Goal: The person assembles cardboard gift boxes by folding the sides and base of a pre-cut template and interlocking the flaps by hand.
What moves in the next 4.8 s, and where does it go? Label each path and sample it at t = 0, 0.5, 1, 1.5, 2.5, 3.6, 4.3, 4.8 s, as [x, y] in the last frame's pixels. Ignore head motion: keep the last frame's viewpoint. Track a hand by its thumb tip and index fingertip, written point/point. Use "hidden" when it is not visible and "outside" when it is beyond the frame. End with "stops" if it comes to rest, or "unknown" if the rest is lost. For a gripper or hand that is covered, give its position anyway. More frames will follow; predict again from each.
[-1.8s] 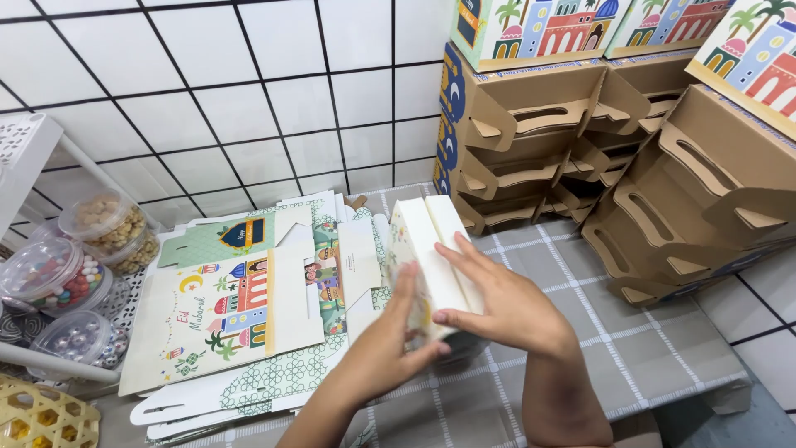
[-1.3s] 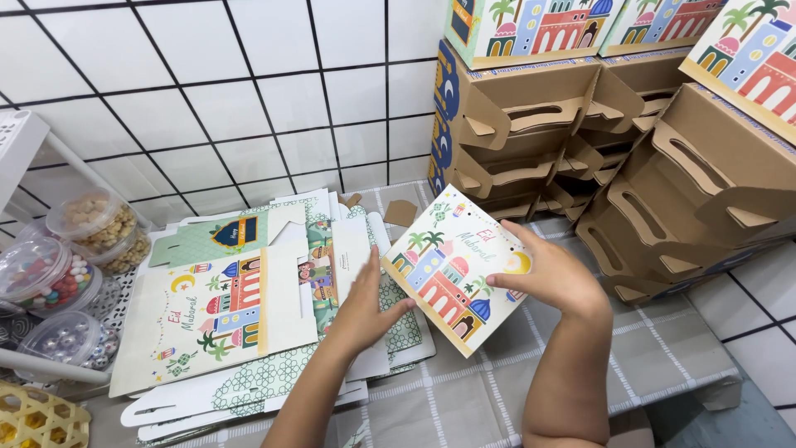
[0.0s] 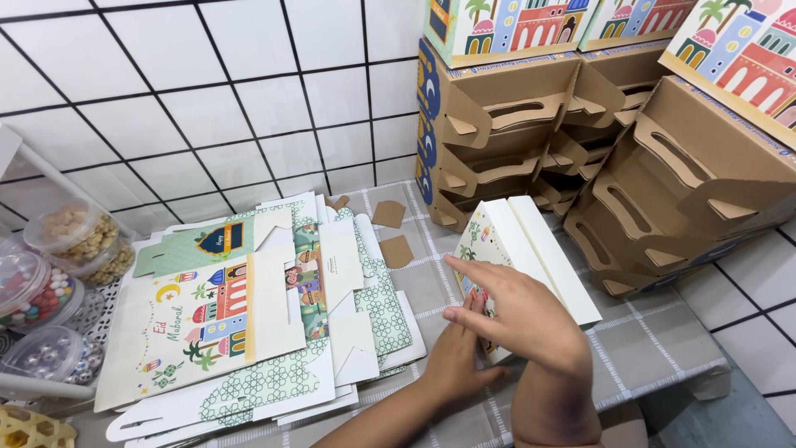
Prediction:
assembled Eid Mubarak gift box: [520, 271] [560, 247] [569, 235] [553, 242] stops
left hand: [506, 373]/[478, 298] [553, 332]/[529, 275] [556, 316]/[529, 269] [535, 329]/[514, 294] [348, 297]/[334, 262] [279, 257]/[254, 246] [277, 250]/[253, 241] [272, 255]/[250, 244]
right hand: [447, 314]/[445, 259] [432, 338]/[422, 278] [432, 340]/[420, 279] [398, 329]/[392, 278] [353, 272]/[355, 245] [371, 253]/[366, 226] [366, 240]/[373, 221] [358, 245]/[369, 226]

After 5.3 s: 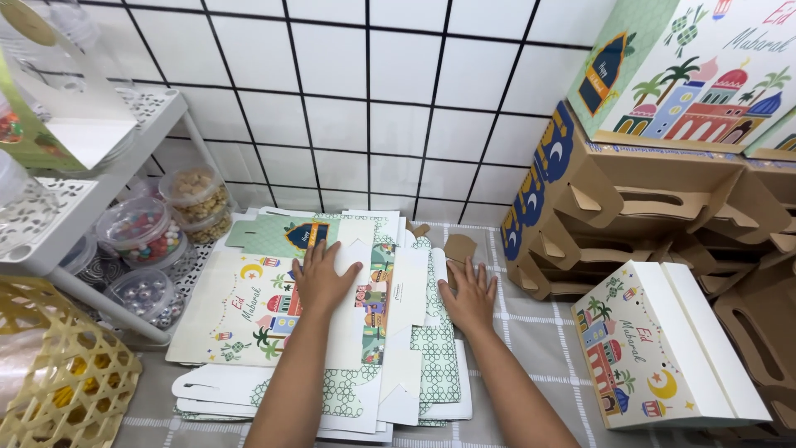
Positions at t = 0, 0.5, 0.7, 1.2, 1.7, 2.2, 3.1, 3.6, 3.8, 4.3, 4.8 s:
Eid Mubarak box template: [269, 295] [269, 295] [269, 295] [281, 301] [355, 321] [364, 318] [379, 321] [380, 302] [384, 288] [397, 274] [409, 281]
left hand: [358, 264]/[339, 245] [370, 265]/[338, 245] [371, 268]/[336, 252] [316, 294]/[284, 275] [389, 322]/[368, 287] [383, 329]/[358, 292] [330, 295]/[290, 270] [295, 309]/[247, 288] [288, 306]/[273, 287] [321, 303]/[317, 286] [365, 310]/[334, 276]
right hand: [440, 280]/[448, 263] [425, 288]/[444, 263] [424, 301]/[446, 267] [426, 301]/[448, 268] [459, 282]/[468, 271] [463, 288]/[469, 279] [460, 290]/[461, 278] [461, 291]/[487, 270] [476, 285]/[503, 260] [472, 296]/[517, 258] [471, 324]/[506, 267]

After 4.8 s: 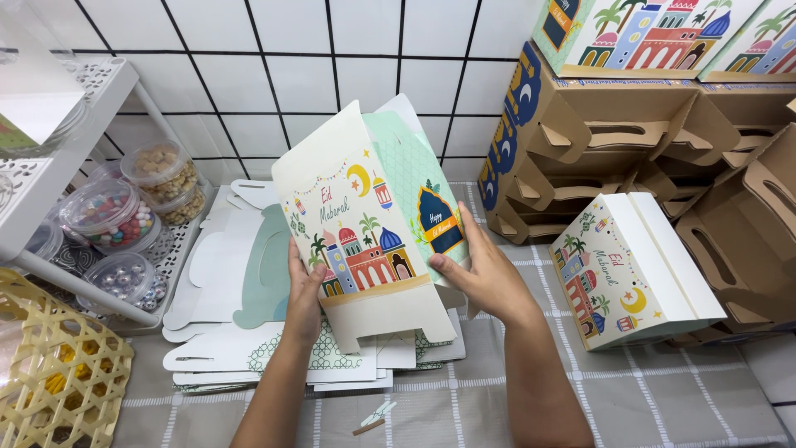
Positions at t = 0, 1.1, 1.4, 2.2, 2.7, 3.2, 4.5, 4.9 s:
Eid Mubarak box template: [368, 227] [375, 251] [381, 258] [380, 267] [382, 256] stops
left hand: [326, 257]/[295, 231] [321, 261]/[349, 252] [321, 257]/[341, 258] [317, 266]/[297, 248] [360, 218]/[358, 205] [366, 208]/[363, 206] [372, 201]/[362, 189] [374, 201]/[362, 188]
right hand: [428, 255]/[462, 204] [366, 307]/[381, 247] [356, 298]/[372, 249] [352, 292]/[353, 270] [363, 259]/[363, 251] [391, 204]/[384, 203] [399, 217]/[387, 213] [388, 232]/[388, 214]

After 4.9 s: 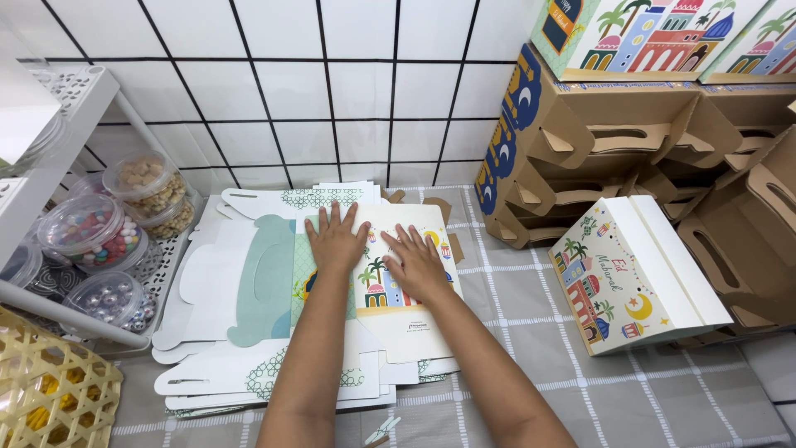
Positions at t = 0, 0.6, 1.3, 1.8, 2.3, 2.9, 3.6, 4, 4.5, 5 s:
Eid Mubarak box template: [373, 281] [373, 278] [374, 278] [376, 277] [381, 274] [383, 263] [395, 259] stops
left hand: [367, 221]/[354, 206] [373, 224]/[353, 205] [379, 227]/[353, 204] [352, 210]/[329, 192] [319, 237]/[300, 221] [309, 261]/[292, 232] [331, 256]/[306, 231] [324, 262]/[321, 223] [334, 259]/[330, 225] [334, 261]/[331, 223]
right hand: [384, 256]/[383, 235] [404, 253]/[427, 229] [408, 250]/[423, 235] [415, 246]/[440, 224] [417, 244]/[440, 223] [465, 234]/[464, 215] [464, 239]/[462, 212] [449, 239]/[440, 218] [456, 230]/[439, 216] [452, 242]/[431, 228]

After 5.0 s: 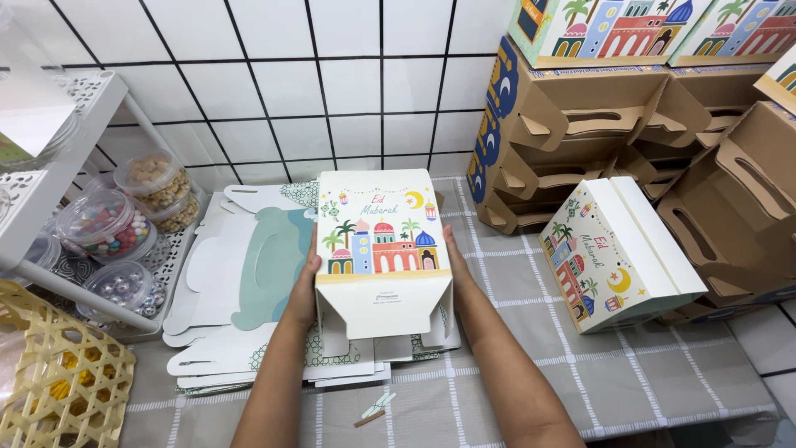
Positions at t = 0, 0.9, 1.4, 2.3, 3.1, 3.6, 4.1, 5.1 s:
Eid Mubarak box template: [384, 251] [357, 245] [354, 244] [389, 242] [383, 224] [384, 230] [383, 229] [368, 230]
left hand: [328, 254]/[326, 218] [311, 249]/[313, 215] [303, 251]/[310, 218] [313, 254]/[321, 225] [331, 277]/[313, 220] [342, 277]/[312, 218] [340, 272]/[315, 219] [336, 255]/[303, 224]
right hand: [445, 235]/[426, 224] [458, 226]/[455, 199] [460, 224]/[453, 199] [454, 227]/[425, 219] [438, 267]/[446, 202] [434, 282]/[457, 195] [405, 317]/[401, 222] [413, 266]/[418, 215]

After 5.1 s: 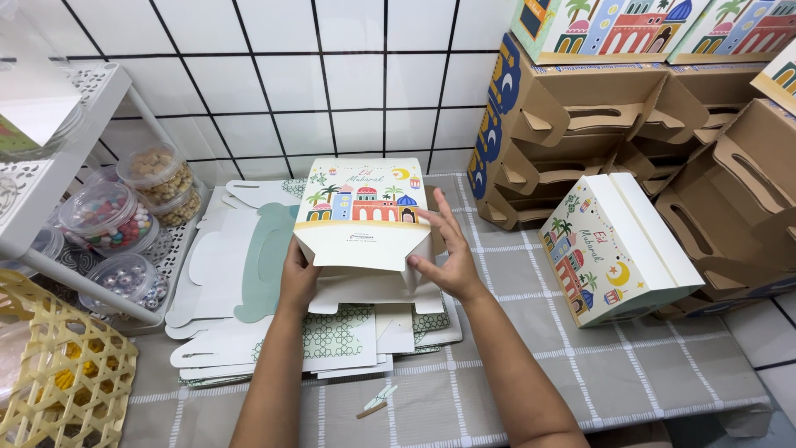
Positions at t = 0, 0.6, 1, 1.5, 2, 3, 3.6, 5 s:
Eid Mubarak box template: [366, 227] [365, 224] [370, 224] [367, 223] [367, 206] [364, 206] [376, 199] [374, 197]
left hand: [334, 251]/[301, 220] [319, 246]/[297, 222] [358, 269]/[298, 216] [352, 267]/[283, 223] [327, 273]/[288, 215] [294, 257]/[282, 211] [326, 269]/[311, 222] [330, 246]/[298, 224]
right hand: [411, 262]/[416, 212] [412, 252]/[435, 201] [396, 286]/[438, 196] [405, 274]/[432, 200] [437, 251]/[438, 206] [406, 264]/[428, 236] [418, 236]/[453, 216] [410, 235]/[413, 225]

